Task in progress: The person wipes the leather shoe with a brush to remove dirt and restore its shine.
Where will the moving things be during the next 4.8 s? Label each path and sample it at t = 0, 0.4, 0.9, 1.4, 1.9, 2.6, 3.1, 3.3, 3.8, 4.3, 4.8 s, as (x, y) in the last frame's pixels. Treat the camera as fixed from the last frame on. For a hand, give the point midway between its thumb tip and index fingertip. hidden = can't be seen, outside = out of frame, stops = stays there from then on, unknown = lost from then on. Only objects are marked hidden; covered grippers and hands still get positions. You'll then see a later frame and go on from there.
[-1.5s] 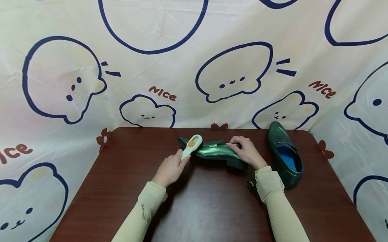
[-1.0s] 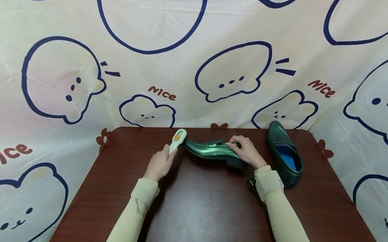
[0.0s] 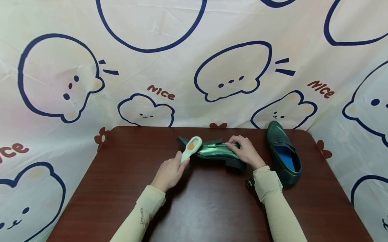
pale green shoe brush with orange button: (190, 148) (172, 142) (186, 145) (192, 150) (173, 140) (185, 144) (194, 149) (199, 150) (202, 151) (197, 151) (195, 151)
left hand: (181, 161) (165, 155) (176, 157) (181, 162) (165, 152) (175, 158) (185, 162) (189, 163) (194, 164) (190, 164) (189, 166)
right hand: (223, 145) (222, 146) (223, 145) (223, 146) (223, 146) (220, 154) stops

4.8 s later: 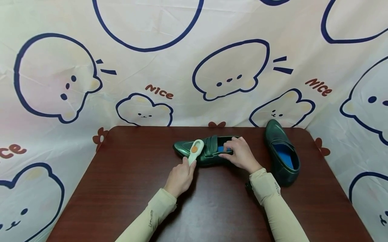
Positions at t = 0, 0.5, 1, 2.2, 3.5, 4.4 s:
pale green shoe brush with orange button: (194, 151) (186, 151) (173, 151) (194, 150) (178, 144) (183, 147)
left hand: (188, 165) (179, 165) (167, 164) (187, 164) (172, 157) (177, 159)

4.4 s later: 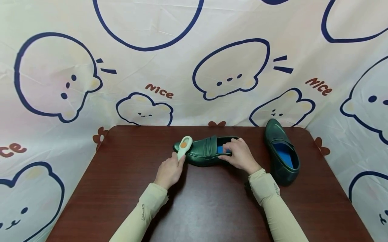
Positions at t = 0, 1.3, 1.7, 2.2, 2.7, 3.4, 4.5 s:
pale green shoe brush with orange button: (183, 147) (193, 142) (180, 144) (171, 142) (189, 140) (196, 138) (185, 139)
left hand: (177, 158) (187, 153) (174, 156) (165, 155) (182, 152) (189, 151) (179, 152)
right hand: (219, 157) (221, 160) (220, 160) (219, 159) (228, 135) (228, 137) (229, 138)

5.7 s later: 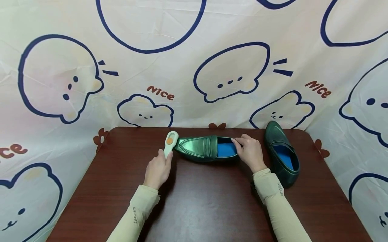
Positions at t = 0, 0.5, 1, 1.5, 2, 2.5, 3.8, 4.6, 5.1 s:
pale green shoe brush with orange button: (169, 143) (171, 140) (174, 139) (182, 142) (188, 143) (206, 140) (201, 145) (229, 140) (214, 139)
left hand: (164, 156) (165, 154) (169, 154) (176, 157) (181, 158) (201, 158) (196, 159) (219, 155) (207, 154)
right hand: (229, 140) (230, 136) (235, 141) (238, 148) (235, 139) (235, 135) (235, 137) stops

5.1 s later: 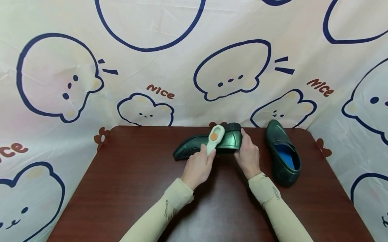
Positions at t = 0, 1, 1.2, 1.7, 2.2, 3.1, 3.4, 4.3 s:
pale green shoe brush with orange button: (214, 138) (225, 134) (220, 136) (193, 137) (224, 135) (202, 138) (225, 141) (207, 139)
left hand: (207, 153) (216, 149) (212, 151) (187, 151) (214, 150) (195, 152) (213, 155) (200, 154)

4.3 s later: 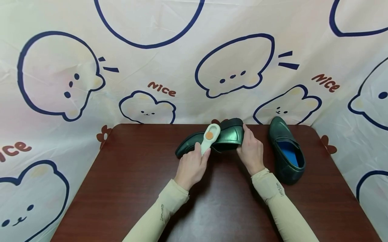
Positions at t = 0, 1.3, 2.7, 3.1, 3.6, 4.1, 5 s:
pale green shoe brush with orange button: (209, 137) (202, 133) (195, 134) (209, 132) (191, 139) (191, 136) (178, 144)
left hand: (202, 152) (195, 147) (190, 148) (200, 146) (184, 152) (183, 150) (172, 158)

